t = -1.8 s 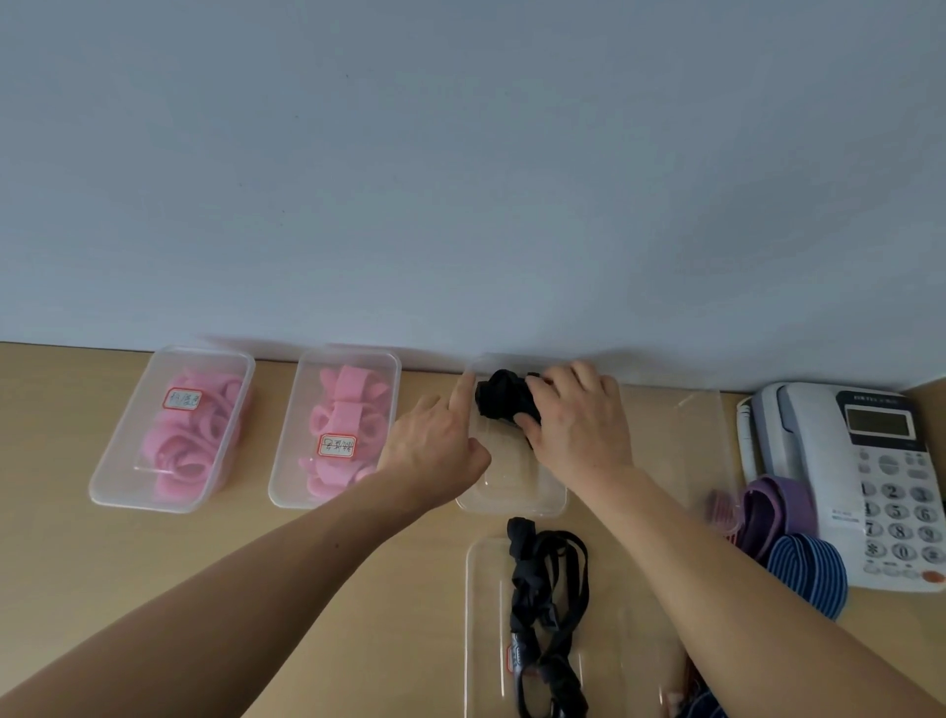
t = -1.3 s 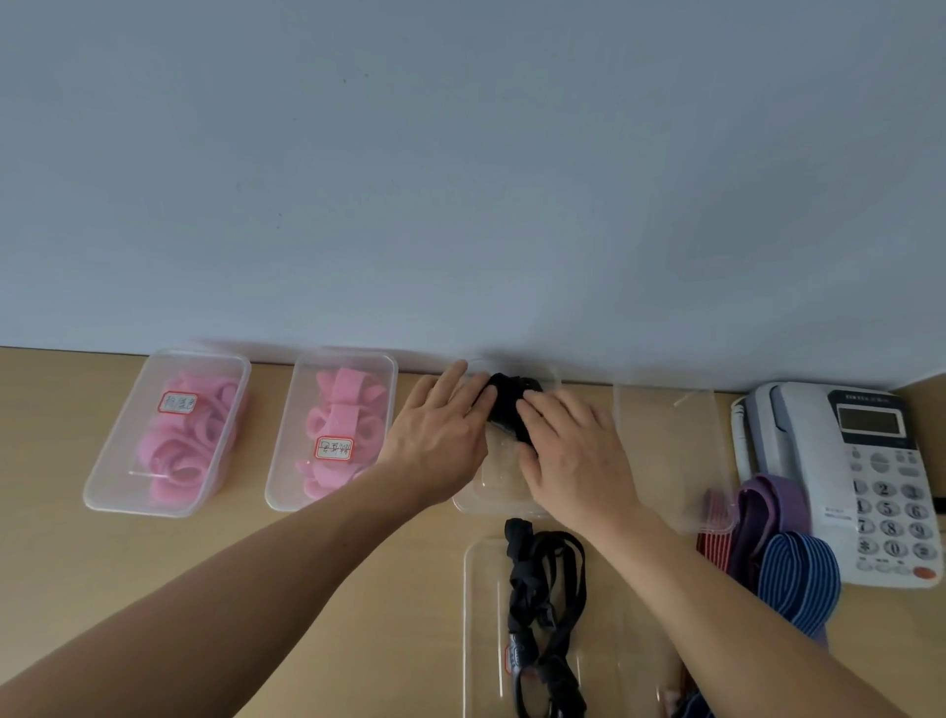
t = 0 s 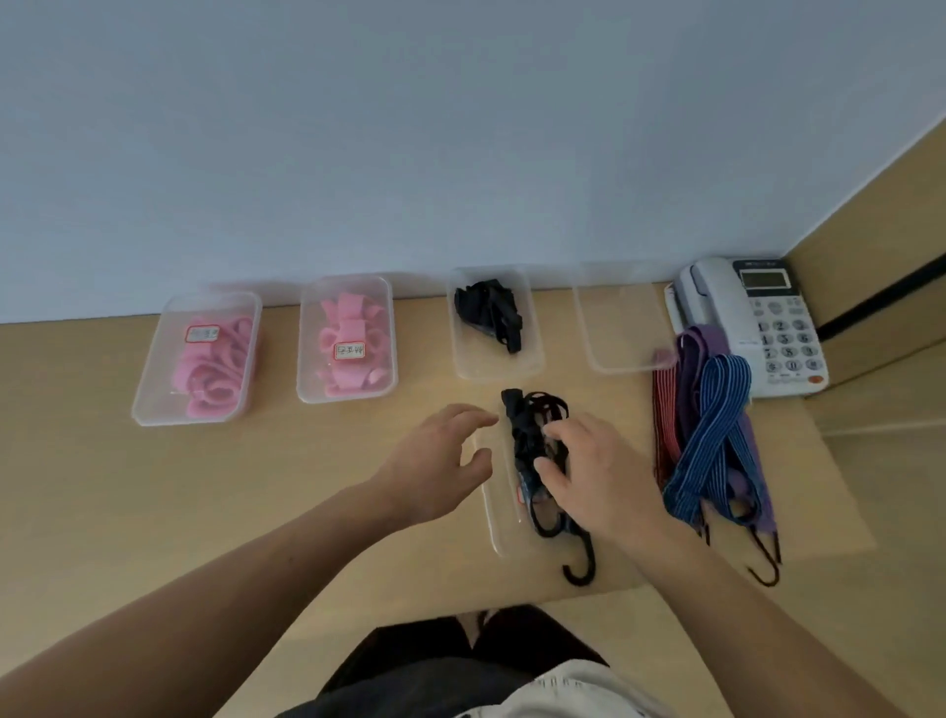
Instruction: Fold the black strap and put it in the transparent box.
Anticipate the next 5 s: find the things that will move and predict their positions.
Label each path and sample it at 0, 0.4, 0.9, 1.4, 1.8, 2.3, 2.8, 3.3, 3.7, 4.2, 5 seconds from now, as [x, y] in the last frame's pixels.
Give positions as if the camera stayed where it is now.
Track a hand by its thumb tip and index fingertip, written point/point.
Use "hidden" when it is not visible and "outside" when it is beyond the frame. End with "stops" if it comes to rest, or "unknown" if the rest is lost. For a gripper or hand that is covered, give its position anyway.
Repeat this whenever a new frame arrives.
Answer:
black strap with hook: [534, 452] [541, 466] [606, 511] [586, 479] [551, 448] [555, 453] [601, 476] [589, 471] [592, 471] [593, 477] [587, 477]
left hand: [488, 448]/[497, 414] [511, 498]/[521, 460] [598, 558]/[577, 553] [567, 478]/[563, 494] [540, 457]/[526, 467] [520, 481]/[500, 472] [581, 553]/[574, 584] [536, 475]/[495, 488] [485, 477]/[502, 496] [541, 487]/[528, 521] [524, 499]/[533, 444]
right hand: [536, 457]/[543, 428] [554, 492]/[563, 458] [618, 448]/[627, 419] [580, 446]/[554, 468] [550, 441]/[531, 476] [549, 447]/[530, 484] [586, 467]/[567, 498] [576, 449]/[546, 508] [594, 451]/[554, 512] [576, 472]/[544, 511] [612, 445]/[540, 500]

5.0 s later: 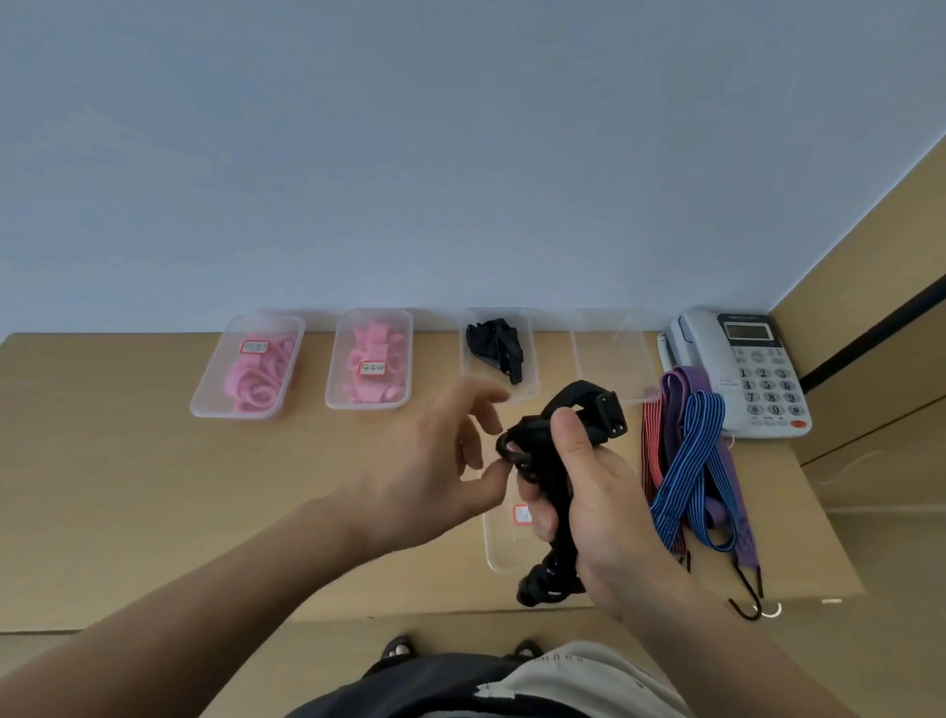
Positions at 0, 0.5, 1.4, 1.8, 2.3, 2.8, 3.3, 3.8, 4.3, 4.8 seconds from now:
black strap with hook: [548, 452] [539, 449] [536, 431] [520, 425] [535, 427] [519, 435] [522, 446] [496, 446] [498, 465] [465, 435]
left hand: [496, 462]/[505, 419] [512, 450]/[485, 466] [517, 428]/[533, 442] [500, 437]/[505, 403] [501, 425]/[515, 419] [503, 449]/[503, 420] [485, 477]/[485, 389] [499, 472]/[488, 424] [489, 483]/[514, 437] [460, 433]/[460, 422]
right hand: [561, 414]/[509, 465] [544, 416]/[503, 461] [525, 431]/[495, 465] [523, 432]/[504, 482] [530, 433]/[512, 462] [516, 446]/[494, 476] [515, 441]/[494, 469] [507, 448]/[486, 447] [493, 465]/[478, 471] [503, 407]/[495, 404]

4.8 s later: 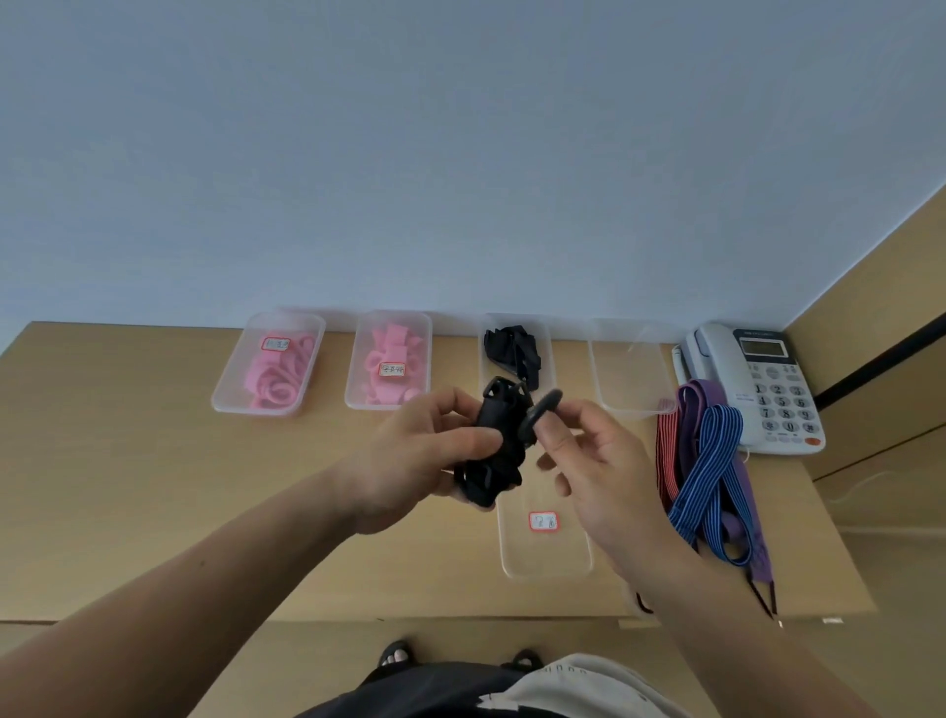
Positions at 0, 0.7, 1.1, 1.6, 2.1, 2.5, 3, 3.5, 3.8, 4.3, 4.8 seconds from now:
black strap with hook: [498, 440] [457, 419] [456, 417] [443, 428] [472, 410] [524, 367] [505, 367] [504, 375] [514, 375] [515, 377] [520, 380]
left hand: [496, 437]/[491, 426] [441, 392]/[450, 384] [443, 399]/[454, 407] [433, 418]/[444, 412] [470, 407]/[464, 405] [518, 363]/[508, 371] [483, 383]/[467, 359] [487, 384]/[474, 345] [506, 376]/[511, 339] [506, 376]/[503, 342] [508, 372]/[510, 335]
right hand: [538, 413]/[529, 410] [487, 430]/[481, 458] [486, 404]/[481, 439] [463, 406]/[469, 443] [453, 419]/[491, 407] [504, 384]/[532, 350] [505, 378]/[511, 345] [496, 389]/[509, 335] [507, 391]/[521, 350] [518, 384]/[527, 352] [520, 381]/[531, 349]

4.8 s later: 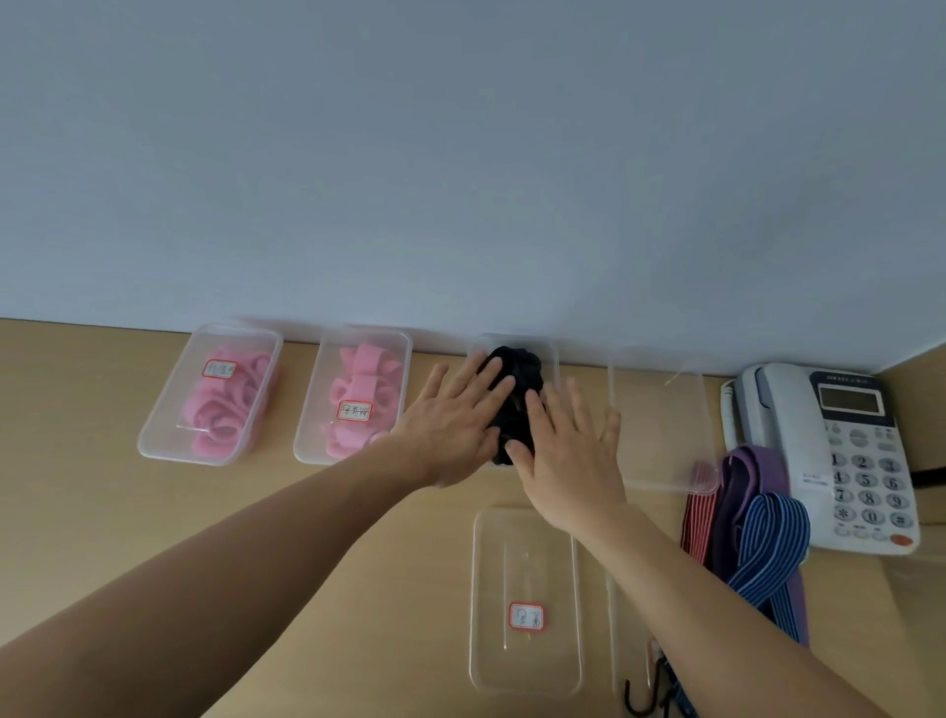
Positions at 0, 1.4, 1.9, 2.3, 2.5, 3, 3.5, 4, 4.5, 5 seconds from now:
clear plastic lid with label: [525, 597] [507, 619] [515, 471] [511, 403] stops
left hand: [498, 422]/[506, 370] [439, 590]/[451, 530] [456, 438]/[455, 451] [464, 383]/[462, 399] [464, 379]/[468, 396] [492, 387]/[495, 339] [539, 398]/[508, 344] [539, 409]/[523, 349] [534, 399]/[521, 347] [535, 401]/[523, 348]
right hand: [512, 436]/[533, 388] [519, 613]/[544, 609] [533, 453]/[550, 441] [530, 377]/[542, 372] [541, 374]/[555, 373] [542, 377]/[557, 373] [541, 373]/[551, 370] [552, 341]/[551, 368] [552, 416]/[551, 427] [549, 465]/[553, 464]

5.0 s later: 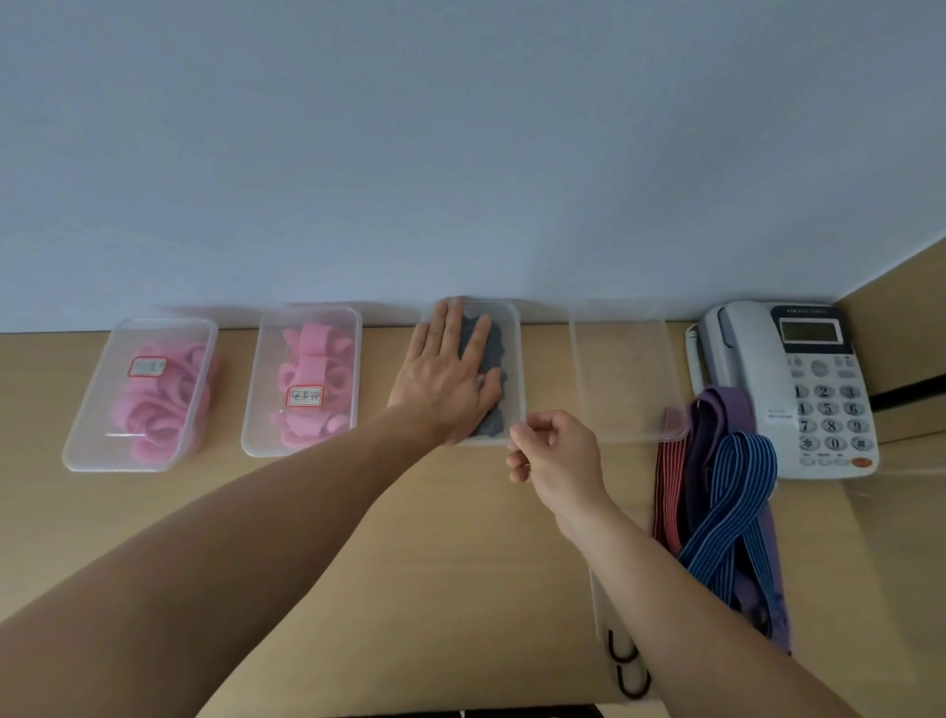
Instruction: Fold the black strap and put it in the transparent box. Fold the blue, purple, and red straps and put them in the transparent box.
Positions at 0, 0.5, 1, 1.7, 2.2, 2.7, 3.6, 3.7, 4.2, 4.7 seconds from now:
blue striped strap with hooks: [735, 511] [735, 511] [735, 511] [686, 506] [705, 516] [742, 528] [777, 591] [770, 589] [751, 560] [735, 527]
left hand: [496, 366]/[479, 311] [499, 371]/[470, 324] [495, 374]/[474, 324] [674, 557]/[670, 535] [746, 631]/[748, 617] [825, 678]/[797, 618] outside/[890, 676] [888, 711]/[889, 697] [834, 584]/[850, 587] [833, 589]/[826, 558]
right hand: [517, 430]/[521, 428] [511, 432]/[519, 427] [562, 465]/[560, 452] [722, 527]/[753, 527] [806, 522]/[814, 543] [865, 540]/[901, 505] outside/[915, 695] outside/[914, 699] outside/[869, 634] [858, 642]/[831, 659]

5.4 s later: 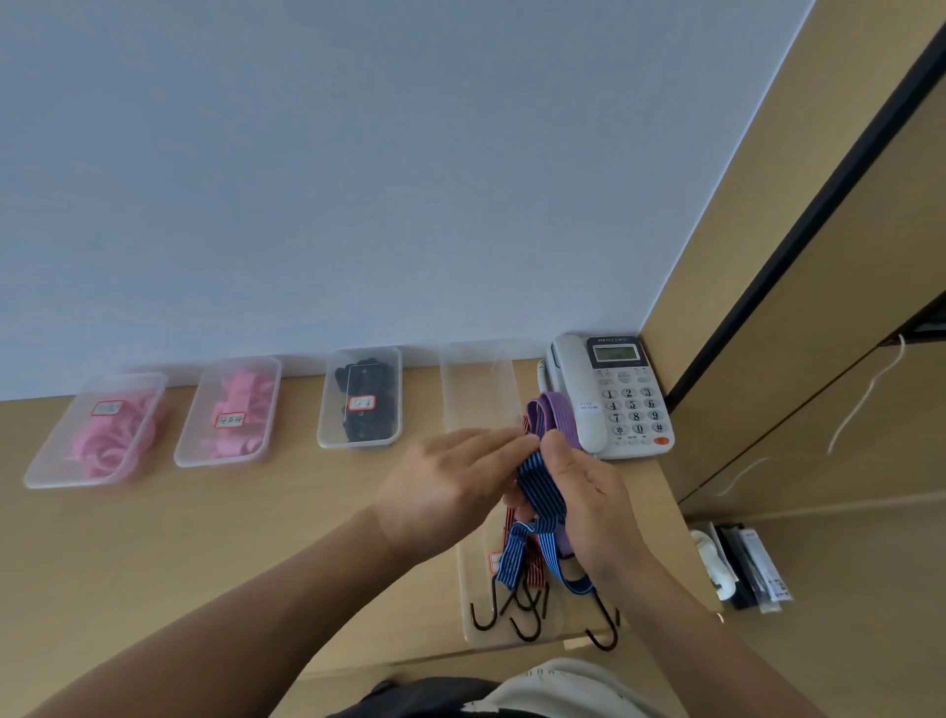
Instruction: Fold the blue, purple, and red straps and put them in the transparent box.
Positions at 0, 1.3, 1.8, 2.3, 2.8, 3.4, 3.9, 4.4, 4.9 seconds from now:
blue striped strap with hooks: [538, 486] [533, 502] [527, 474] [528, 483] [538, 466] [515, 455] [522, 488] [522, 461] [511, 460]
left hand: [519, 453]/[531, 434] [516, 464]/[525, 435] [507, 432]/[519, 428] [522, 458]/[525, 434] [493, 458]/[527, 402] [510, 436]/[510, 393] [505, 462]/[520, 430] [498, 435]/[491, 397] [502, 449]/[497, 415]
right hand: [544, 437]/[509, 476] [538, 470]/[517, 505] [530, 473]/[508, 478] [537, 469]/[528, 515] [535, 467]/[515, 482] [524, 471]/[517, 503] [532, 465]/[504, 502] [525, 482]/[504, 487] [526, 477]/[518, 518]

